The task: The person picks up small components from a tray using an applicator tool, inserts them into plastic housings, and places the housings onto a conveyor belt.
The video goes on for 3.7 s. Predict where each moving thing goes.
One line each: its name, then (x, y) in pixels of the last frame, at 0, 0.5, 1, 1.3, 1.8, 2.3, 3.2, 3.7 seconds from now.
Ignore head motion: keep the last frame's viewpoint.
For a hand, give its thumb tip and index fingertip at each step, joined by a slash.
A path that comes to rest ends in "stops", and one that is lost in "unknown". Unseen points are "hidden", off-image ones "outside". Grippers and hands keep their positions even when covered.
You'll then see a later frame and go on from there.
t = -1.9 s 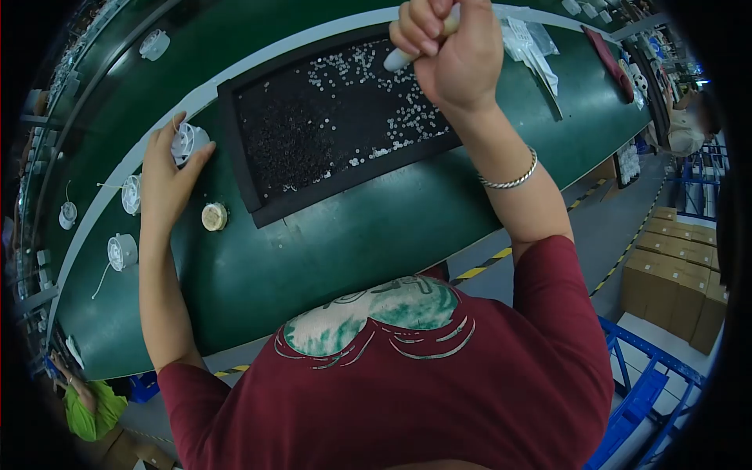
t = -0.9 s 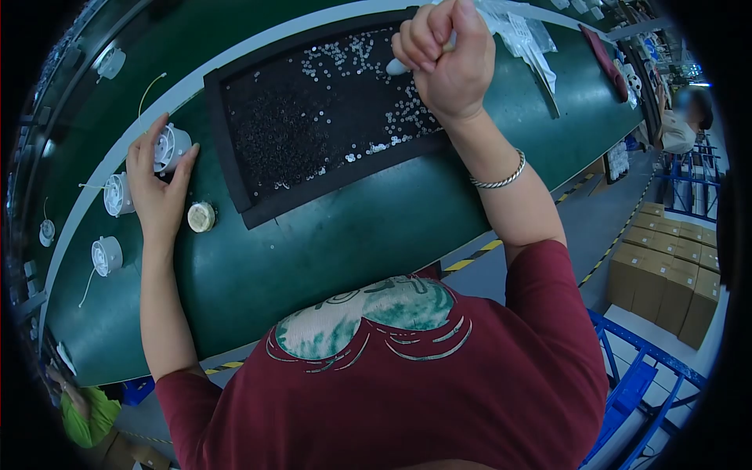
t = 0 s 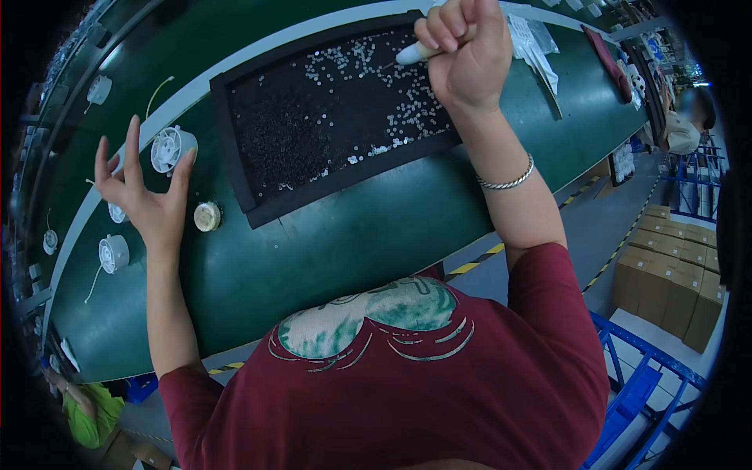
white pen-shaped applicator tool: (437, 42) (459, 39) (432, 57) (442, 49) (428, 54) (424, 56) (424, 48) (187, 192)
white round plastic housing with wire: (174, 150) (174, 150) (174, 150) (174, 150) (174, 150) (174, 150) (164, 178) (181, 242)
left hand: (179, 149)/(138, 119) (394, 122)/(388, 73) (389, 106)/(380, 89) (350, 114)/(344, 101) (342, 132)/(335, 125) (287, 114)/(279, 89) (181, 196)/(155, 144) (219, 239)/(195, 192)
right hand: (468, 2)/(449, 18) (494, 6)/(476, 19) (459, 12)/(440, 33) (458, 9)/(438, 31) (427, 14)/(410, 40) (420, 15)/(404, 41) outside/(434, 13) (151, 131)/(182, 168)

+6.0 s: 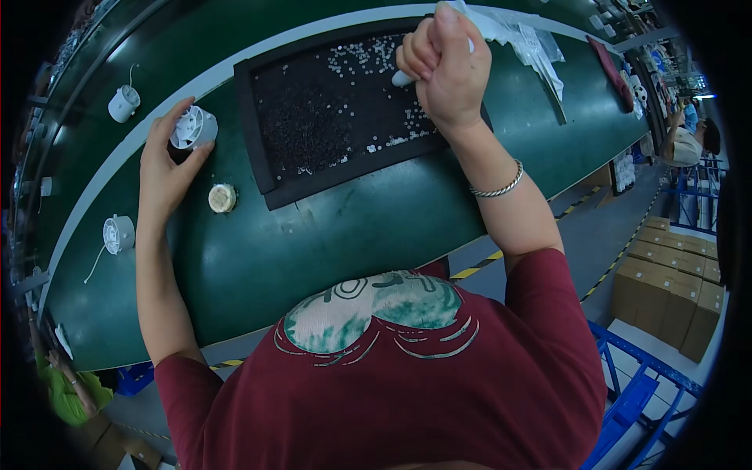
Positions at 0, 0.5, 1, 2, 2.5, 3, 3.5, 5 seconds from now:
white pen-shaped applicator tool: hidden hidden (420, 71) (171, 183) (150, 188) (429, 62) (469, 67) (472, 70)
white round plastic housing with wire: (194, 127) (194, 127) (194, 127) (183, 224) (169, 230) (148, 169) (134, 87) (134, 87)
white round plastic housing with wire: hidden hidden hidden (229, 20) (229, 20) (229, 20) (239, 17) (217, 129)
left hand: (204, 145)/(194, 100) (206, 144)/(194, 99) (206, 144)/(193, 99) (228, 223)/(206, 180) (227, 225)/(207, 180) (135, 103)/(135, 57) (234, 29)/outside (206, 155)/(203, 103)

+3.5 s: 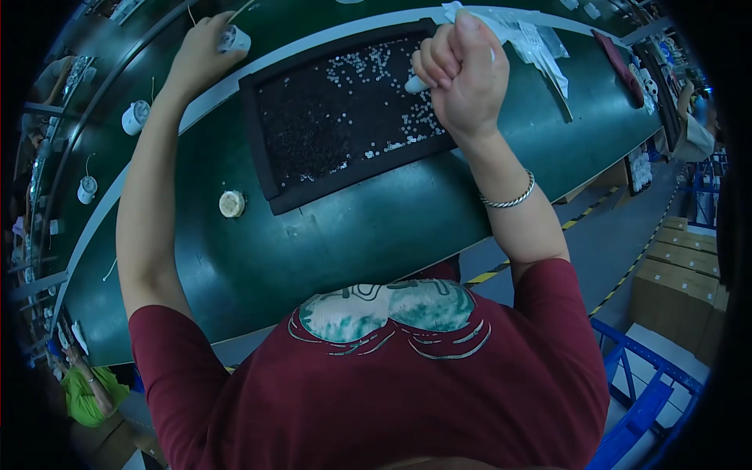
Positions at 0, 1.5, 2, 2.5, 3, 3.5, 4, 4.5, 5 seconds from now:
white pen-shaped applicator tool: (447, 72) (455, 74) (475, 61) (491, 57) (498, 54) (498, 57) (495, 58) (479, 60) (495, 52)
white round plastic housing with wire: (233, 41) (218, 145) (276, 106) stops
white round plastic housing with wire: outside outside outside outside outside outside (231, 37) (198, 182) (193, 194)
left hand: (236, 48)/(232, 13) (215, 167)/(210, 119) (222, 142)/(210, 97) (303, 18)/outside (446, 123)/(438, 83) (358, 26)/outside (239, 45)/(225, 25) (198, 203)/(196, 157) (253, 129)/(250, 90)
right hand: (469, 14)/(458, 61) (459, 24)/(455, 59) (481, 14)/(473, 45) (495, 12)/(488, 36) (508, 12)/(499, 36) (501, 15)/(496, 46) (492, 19)/(490, 49) (484, 17)/(480, 52) (522, 11)/(515, 38)

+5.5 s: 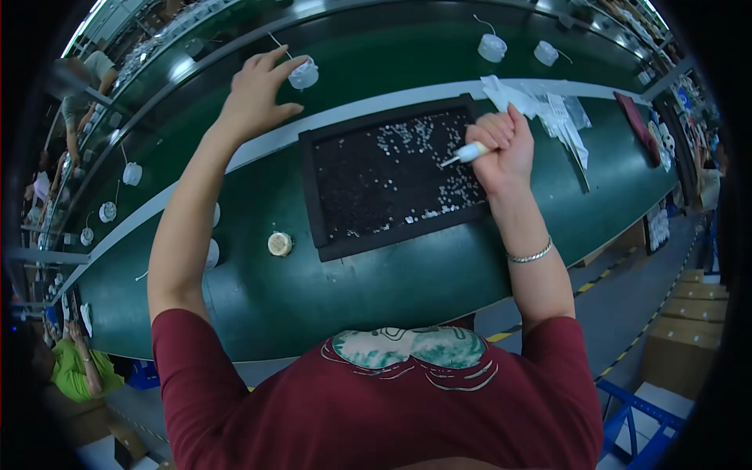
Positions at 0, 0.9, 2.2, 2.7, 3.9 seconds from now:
white pen-shaped applicator tool: (484, 147) (316, 199) (479, 160) (495, 160) (457, 163)
white round plastic housing with wire: (302, 73) (258, 251) (128, 199) stops
white round plastic housing with wire: (491, 48) (491, 48) (491, 48) (373, 55) (268, 177)
left hand: (291, 106)/(304, 57) (279, 266)/(274, 220) (247, 115)/(249, 66) (370, 56)/(379, 31) (285, 189)/(271, 153)
right hand: (511, 103)/(514, 129) (318, 120)/(343, 169) (486, 116)/(484, 152) (525, 114)/(510, 149) (458, 122)/(457, 157)

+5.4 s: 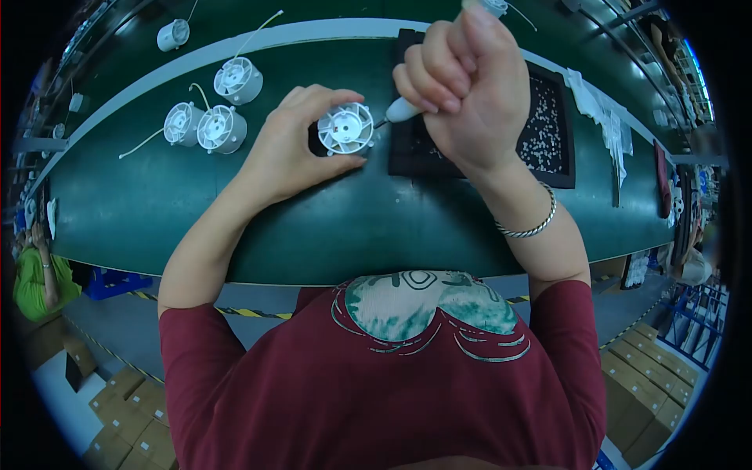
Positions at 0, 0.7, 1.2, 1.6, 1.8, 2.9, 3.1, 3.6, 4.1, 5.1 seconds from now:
white pen-shaped applicator tool: (435, 92) (347, 65) (617, 140) (608, 151) (605, 148) (601, 134) (588, 127) (600, 140) (614, 146) (591, 142)
white round plastic housing with wire: (345, 128) (330, 140) (181, 87) (114, 73) stops
white round plastic housing with wire: (493, 6) (493, 6) (493, 6) (502, 4) (504, 16) (348, 61) stops
left hand: (352, 158)/(358, 101) (352, 154)/(349, 97) outside outside (418, 8)/outside (364, 70)/(383, 24) (497, 142)/(526, 115) (544, 125)/(545, 113) (517, 144)/(531, 136) (512, 129)/(525, 122)
right hand: (485, 24)/(478, 77) (290, 46)/(315, 81) (624, 112)/(609, 133) (635, 129)/(612, 145) (631, 125)/(609, 144) (616, 110)/(597, 116) (577, 114)/(578, 116) (599, 130)/(592, 126) (617, 140)/(609, 133) (582, 133)/(586, 131)

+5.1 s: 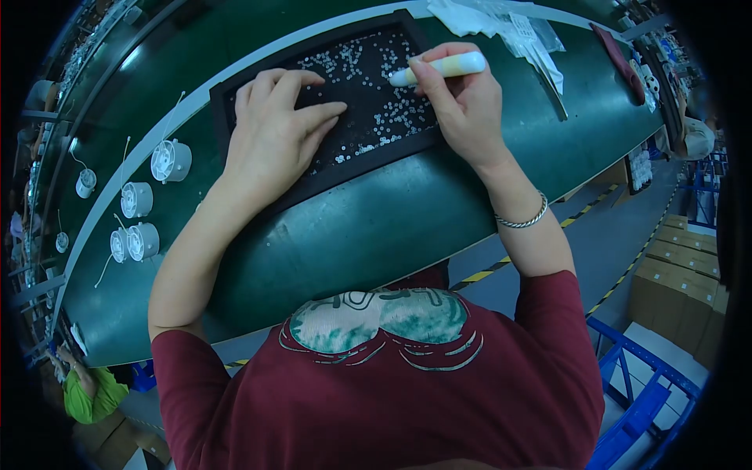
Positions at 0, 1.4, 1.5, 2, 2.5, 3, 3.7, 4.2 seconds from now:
white pen-shaped applicator tool: (437, 69) (418, 79) (430, 68) (396, 66) (163, 179) (145, 212) (285, 79) (375, 65)
white round plastic housing with wire: (170, 160) (170, 160) (170, 160) (169, 165) (184, 218) (194, 216) (161, 90) (135, 114)
left hand: (324, 122)/(336, 104) (248, 112)/(257, 94) (256, 116)/(261, 100) (183, 184)/(177, 132) (202, 233)/(180, 187) (208, 235)/(185, 198) (165, 109)/(154, 77) (144, 213)/(134, 172)
right hand: (412, 68)/(426, 60) (396, 76)/(405, 72) (422, 54)/(417, 55) (403, 43)/(382, 57) (152, 180)/(158, 160) (149, 242)/(141, 213) (261, 92)/(267, 66) (361, 65)/(363, 54)

